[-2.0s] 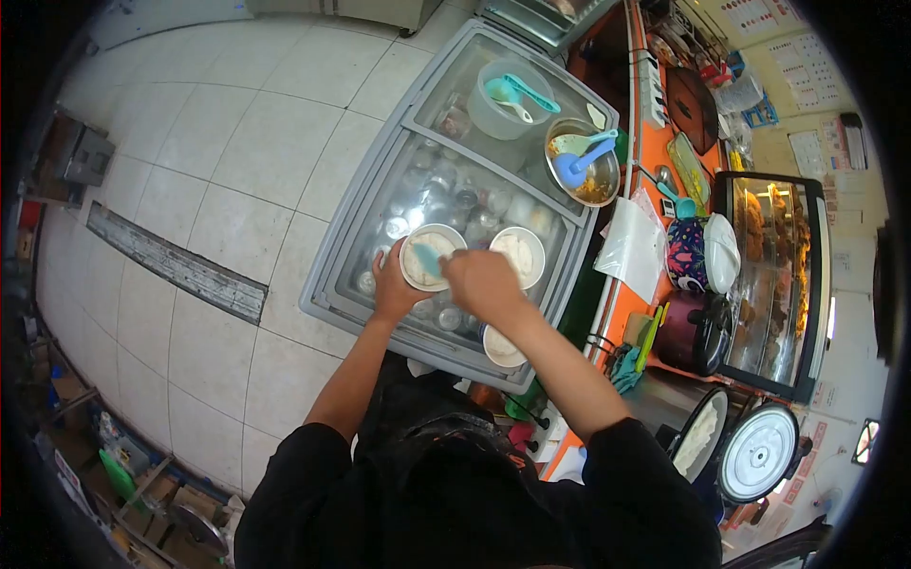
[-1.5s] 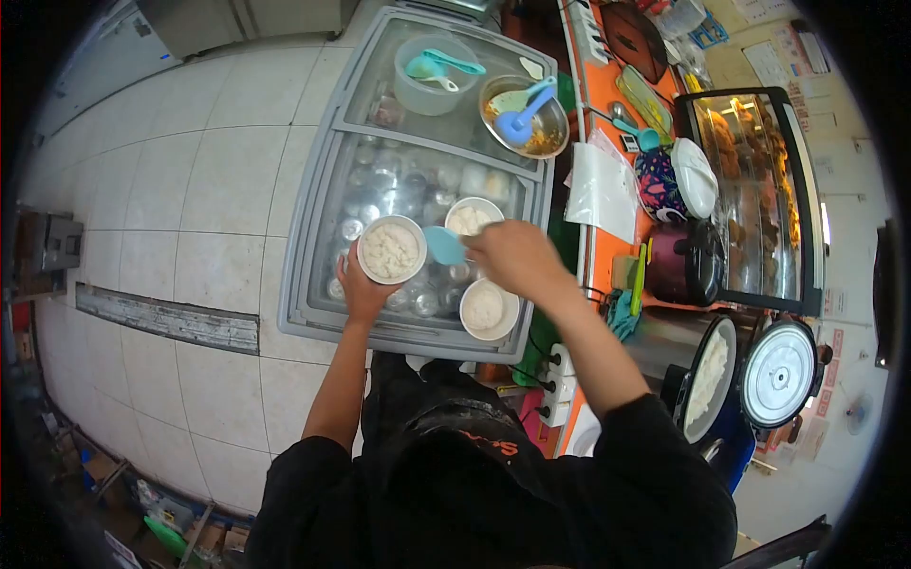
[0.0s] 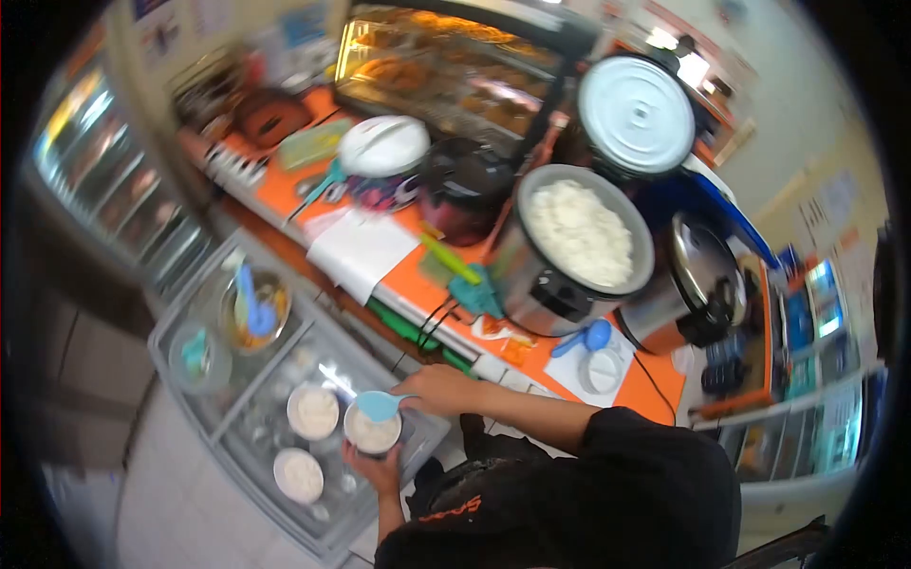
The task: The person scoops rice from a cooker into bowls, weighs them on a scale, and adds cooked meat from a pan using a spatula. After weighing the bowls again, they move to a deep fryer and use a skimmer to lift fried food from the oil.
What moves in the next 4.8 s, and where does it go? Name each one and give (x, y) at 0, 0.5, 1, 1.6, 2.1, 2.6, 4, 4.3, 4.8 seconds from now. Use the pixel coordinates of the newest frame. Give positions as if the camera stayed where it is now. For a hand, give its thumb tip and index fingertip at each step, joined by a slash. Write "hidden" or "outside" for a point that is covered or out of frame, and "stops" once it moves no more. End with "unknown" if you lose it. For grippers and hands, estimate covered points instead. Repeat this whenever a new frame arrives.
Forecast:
white paper bowl of rice: (299, 475) (299, 475) (299, 475) (299, 475) (299, 475) (299, 475) (319, 556) outside outside
teal rice paddle: (382, 405) (681, 184) (705, 119) (667, 244) (619, 257) (605, 230) hidden hidden hidden
large rice cooker lid: (636, 115) (636, 115) (638, 114) (603, 207) (595, 220) (580, 237) hidden hidden hidden
left hand: (397, 444)/(351, 443) (502, 303)/(490, 286) (471, 332)/(462, 323) (422, 432)/(414, 429) (378, 478)/(373, 475) (315, 523)/(303, 521) outside outside outside
right hand: (408, 404)/(401, 395) (674, 213)/(678, 209) (689, 121)/(689, 134) (677, 261)/(675, 227) (625, 279)/(626, 264) (620, 237)/(629, 223) (334, 474)/(326, 462) outside outside

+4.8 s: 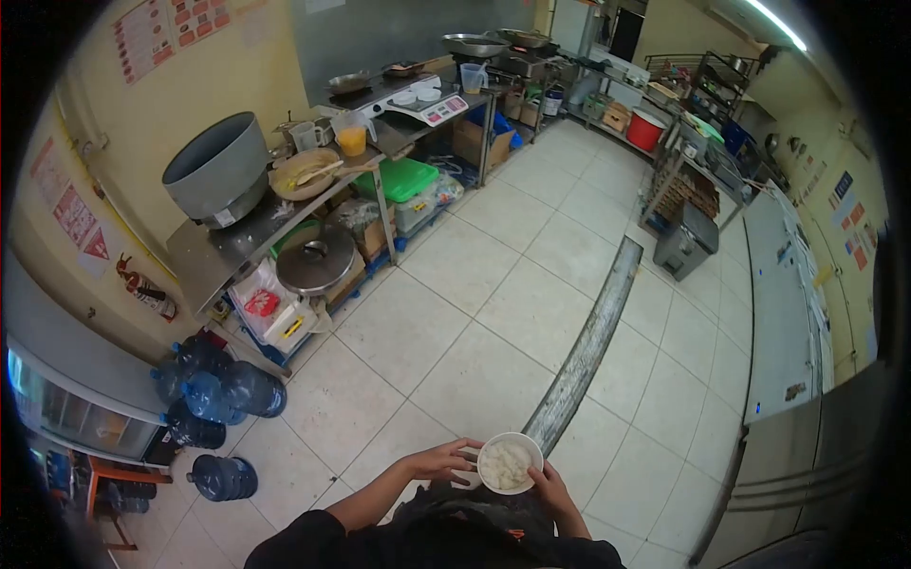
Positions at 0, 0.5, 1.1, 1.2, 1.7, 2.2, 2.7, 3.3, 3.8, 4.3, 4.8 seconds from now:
white paper bowl of rice: (510, 464) (485, 269) (423, 159) (418, 142) (400, 102) (397, 94) stops
round divided plastic tray: hidden (420, 88) (420, 88) (420, 88) (420, 88) (420, 88) (420, 88) (425, 88) (462, 89) (447, 94) (446, 91)
round divided plastic tray: hidden (427, 94) (427, 94) (427, 94) (427, 94) (427, 94) (427, 94) (433, 96) (481, 93) (467, 100) (462, 87)
left hand: (474, 463)/(484, 448) (469, 265)/(468, 276) (411, 158)/(415, 166) (407, 140)/(411, 149) (394, 100)/(392, 112) (386, 92)/(392, 103) (390, 93)/(389, 102) (429, 94)/(427, 95) (465, 100)/(460, 97) stops
right hand: (528, 470)/(525, 458) (511, 256)/(504, 256) (448, 107)/(446, 108) (438, 96)/(437, 97) (402, 97)/(398, 96) (400, 86)/(398, 87) (402, 85)/(398, 84) (431, 91)/(427, 89) (474, 89)/(472, 90) (461, 94)/(456, 93) (461, 77)/(457, 76)

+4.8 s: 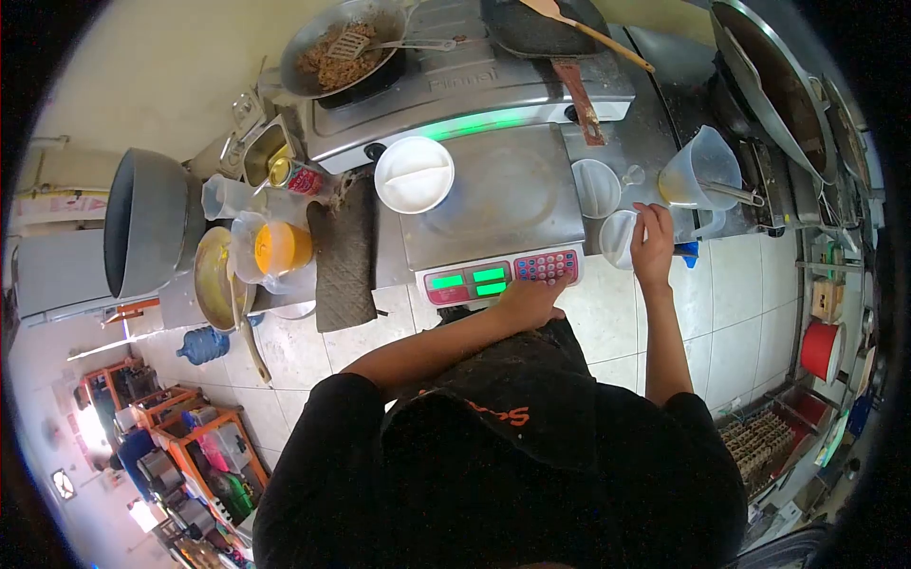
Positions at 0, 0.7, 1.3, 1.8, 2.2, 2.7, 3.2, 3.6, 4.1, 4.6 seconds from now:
white paper bowl of rice: (414, 176) (414, 176) (414, 176) (414, 176) (414, 176) (414, 176) (414, 176) (414, 173) (406, 166) (399, 161)
round divided plastic tray: (414, 174) (414, 174) (414, 174) (414, 174) (414, 174) (414, 174) (414, 174) (414, 172) (406, 164) (399, 159)
slotted metal spatula: (382, 46) (380, 43) (382, 35) (388, 52) (379, 56) (388, 51) (384, 62) (396, 51) (408, 38) (413, 36)
left hand: (561, 319)/(565, 276) (417, 308)/(423, 298) (339, 373)/(347, 372) (373, 369)/(377, 367) (367, 359)/(381, 357) (336, 314)/(341, 308) (408, 232)/(354, 164) (425, 214)/(368, 157) (389, 209)/(377, 168) (385, 166)/(369, 144)
right hand: (642, 218)/(638, 205) (414, 48)/(428, 30) outside (395, 44)/(411, 33) (387, 53)/(399, 39) (406, 39)/(413, 24) (403, 51)/(414, 37) (421, 42)/(436, 31) (438, 34)/(455, 23) (446, 36)/(461, 26)

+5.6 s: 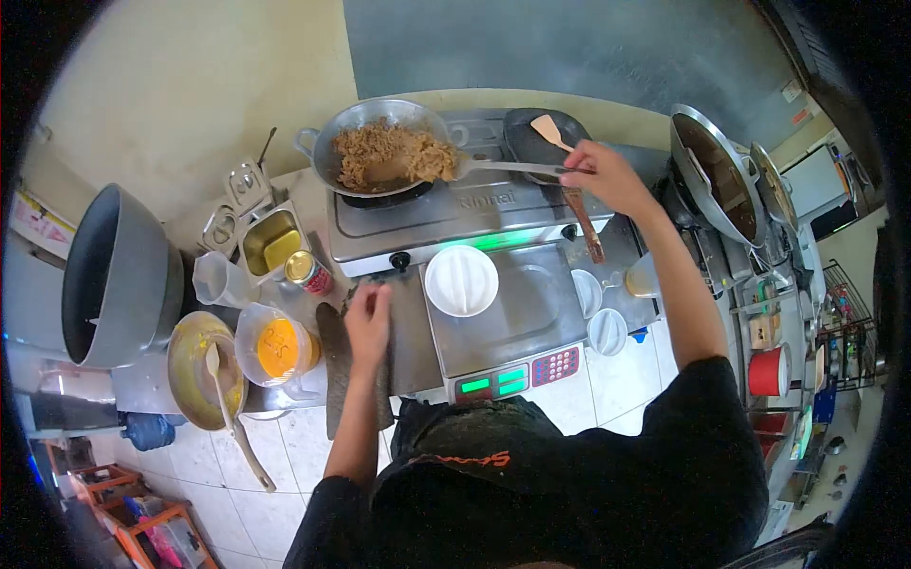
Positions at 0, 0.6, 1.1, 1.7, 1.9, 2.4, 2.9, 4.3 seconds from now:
slotted metal spatula: (495, 165) (553, 259) (507, 254) (523, 256) (522, 258) (544, 254) (563, 257) (426, 135)
left hand: (385, 288)/(383, 294) (366, 398)/(364, 400) (374, 410)/(371, 412) (383, 442)/(384, 441) (389, 437)/(391, 437) (384, 464)/(384, 452) (383, 466)/(383, 460) (377, 462)/(375, 456)
right hand: (566, 180)/(573, 168) (616, 258)/(621, 241) (558, 230)/(553, 221) (577, 234)/(572, 222) (571, 249)/(563, 222) (620, 251)/(628, 231) (649, 263)/(655, 249) (473, 143)/(481, 134)

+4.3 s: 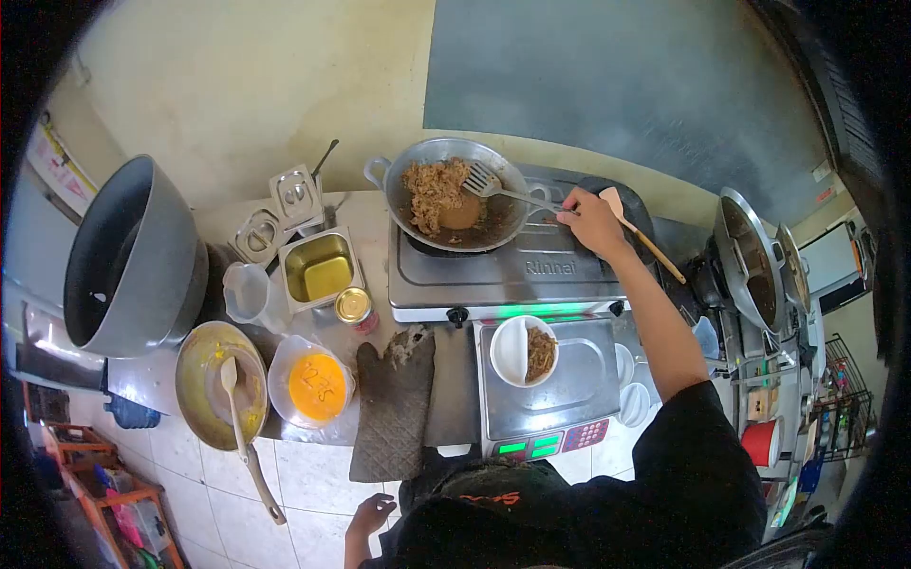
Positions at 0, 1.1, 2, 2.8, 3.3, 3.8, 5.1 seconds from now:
white paper bowl of rice: (524, 353) (524, 353) (524, 353) (524, 353) (463, 379) (447, 394) (448, 368)
round divided plastic tray: (524, 351) (524, 351) (524, 351) (524, 351) (463, 377) (447, 392) (448, 366)
slotted metal spatula: (515, 195) (625, 333) (622, 351) (618, 351) (616, 343) (603, 340) (624, 339)
left hand: (394, 505)/(390, 498) (401, 500)/(398, 495) (401, 498)/(405, 492) (498, 365)/(483, 353) (439, 399)/(429, 380) (426, 409)/(417, 395) (619, 417)/(620, 408)
right hand: (562, 216)/(571, 207) (694, 367)/(698, 351) (680, 379)/(687, 374) (671, 383)/(674, 378) (677, 388)/(683, 378) (662, 384)/(668, 374) (656, 389)/(657, 373)

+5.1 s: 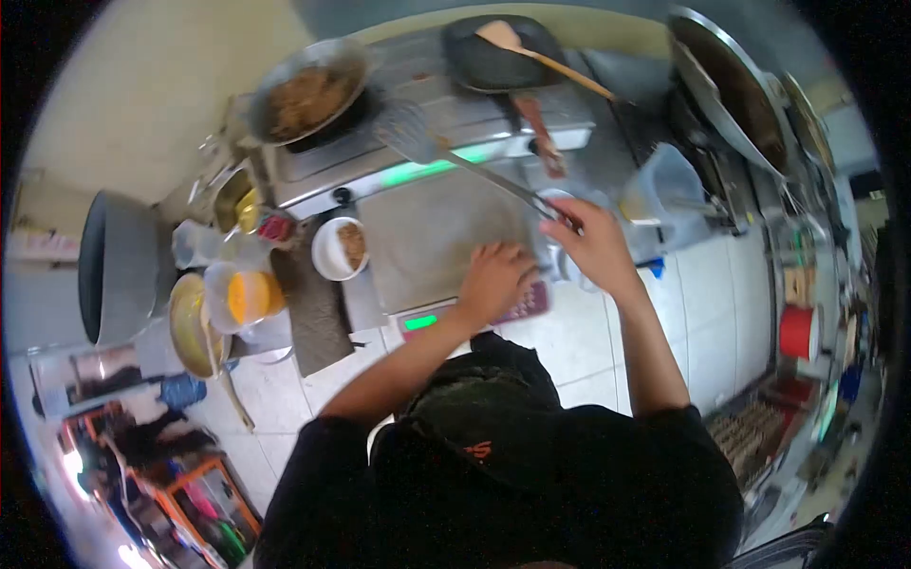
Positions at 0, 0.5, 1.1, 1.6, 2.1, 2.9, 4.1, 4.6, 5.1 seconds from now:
round divided plastic tray: (554, 206) (563, 217) (526, 230) (449, 226) (449, 226) (449, 226) (449, 226) hidden hidden
slotted metal spatula: (470, 166) (563, 120) (537, 83) (462, 103) (443, 108) (412, 102) hidden hidden hidden
left hand: (529, 275)/(531, 264) (589, 202)/(591, 199) (514, 239)/(529, 229) (528, 335)/(533, 305) (535, 350)/(539, 304) (520, 348)/(529, 324) (406, 500)/(412, 499) (347, 550)/(349, 549) outside
right hand: (545, 228)/(551, 208) (620, 206)/(625, 186) (613, 166)/(610, 153) (537, 156)/(538, 144) (511, 157)/(516, 145) (500, 153)/(504, 138) (511, 124)/(496, 94) (342, 475)/(337, 459) (306, 527)/(305, 517)

